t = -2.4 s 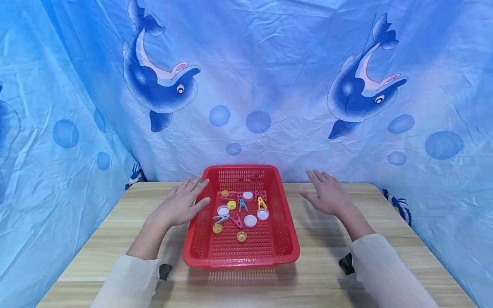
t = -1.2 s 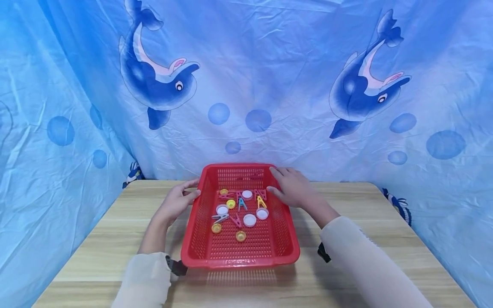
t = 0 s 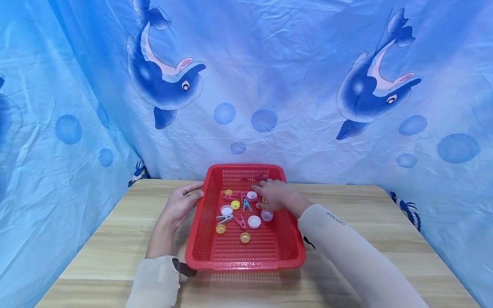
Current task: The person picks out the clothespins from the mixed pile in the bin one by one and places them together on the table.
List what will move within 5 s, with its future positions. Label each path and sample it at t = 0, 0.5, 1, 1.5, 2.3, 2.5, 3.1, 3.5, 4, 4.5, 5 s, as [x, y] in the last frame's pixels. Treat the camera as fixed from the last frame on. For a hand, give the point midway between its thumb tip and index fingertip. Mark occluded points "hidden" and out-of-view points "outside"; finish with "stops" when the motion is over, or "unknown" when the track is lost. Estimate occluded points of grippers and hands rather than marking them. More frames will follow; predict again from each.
yellow clothespin: [265, 202] hidden hidden hidden [254, 222] [254, 223] [252, 215] [254, 204] [274, 184] [307, 177] [330, 189]
right hand: [250, 199] [247, 209] [241, 218] [239, 219] [246, 229] [247, 230] [245, 222] [246, 208] [269, 189] [303, 182] [325, 193]

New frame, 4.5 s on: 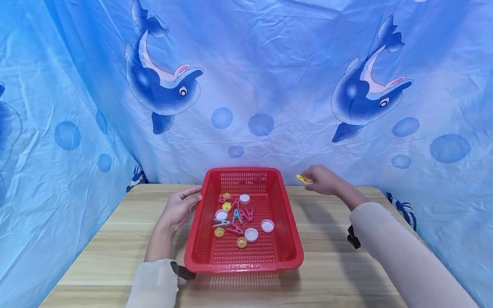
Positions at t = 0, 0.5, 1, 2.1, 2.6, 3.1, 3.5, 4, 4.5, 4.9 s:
yellow clothespin: [303, 180] [326, 191] [343, 198] [360, 206] stops
right hand: [300, 185] [322, 195] [340, 204] [359, 211] [352, 195] [320, 178] [291, 182] [263, 191] [250, 204] [247, 208]

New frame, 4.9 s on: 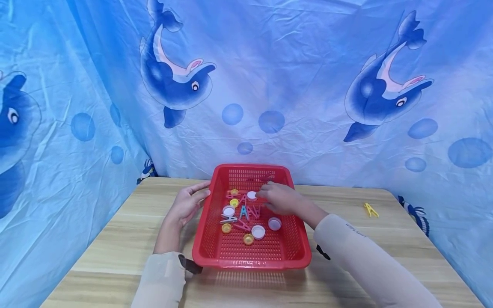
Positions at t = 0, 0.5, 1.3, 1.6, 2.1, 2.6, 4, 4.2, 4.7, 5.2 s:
pink clothespin: [257, 212] [257, 212] [258, 213] [259, 214] [259, 215] [260, 214] [278, 185] [287, 181] [317, 178] [347, 183]
right hand: [255, 205] [254, 210] [255, 219] [256, 223] [257, 222] [254, 222] [273, 189] [282, 185] [312, 180] [342, 187]

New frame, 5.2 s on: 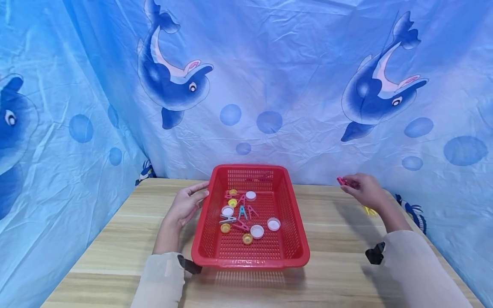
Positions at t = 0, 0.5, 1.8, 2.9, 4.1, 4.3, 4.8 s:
pink clothespin: [344, 182] [350, 198] [353, 207] [354, 208] hidden hidden [356, 208]
right hand: [340, 186] [346, 201] [349, 213] [355, 207] [302, 183] [290, 185] [266, 196]

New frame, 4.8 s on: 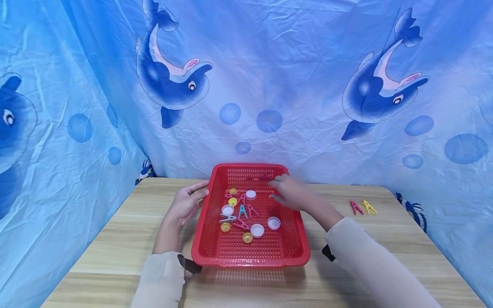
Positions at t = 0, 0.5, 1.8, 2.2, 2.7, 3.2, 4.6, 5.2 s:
pink clothespin: [253, 210] [253, 210] [258, 215] [257, 212] [257, 214] [257, 210] [285, 180] [318, 186]
right hand: [266, 196] [257, 208] [250, 225] [251, 222] [252, 223] [249, 216] [281, 183] [315, 189]

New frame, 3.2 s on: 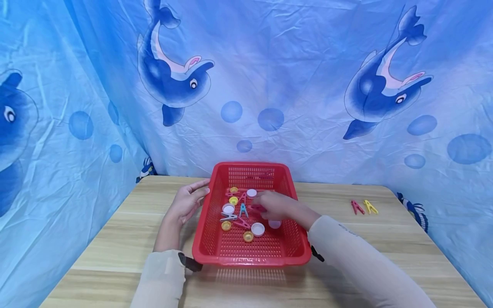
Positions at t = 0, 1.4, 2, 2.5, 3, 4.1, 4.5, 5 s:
pink clothespin: [258, 209] [287, 179] [319, 185] [336, 197] [343, 204] [347, 206] stops
right hand: [250, 215] [282, 182] [316, 189] [332, 200] [338, 210] [343, 213] [345, 200] [329, 179]

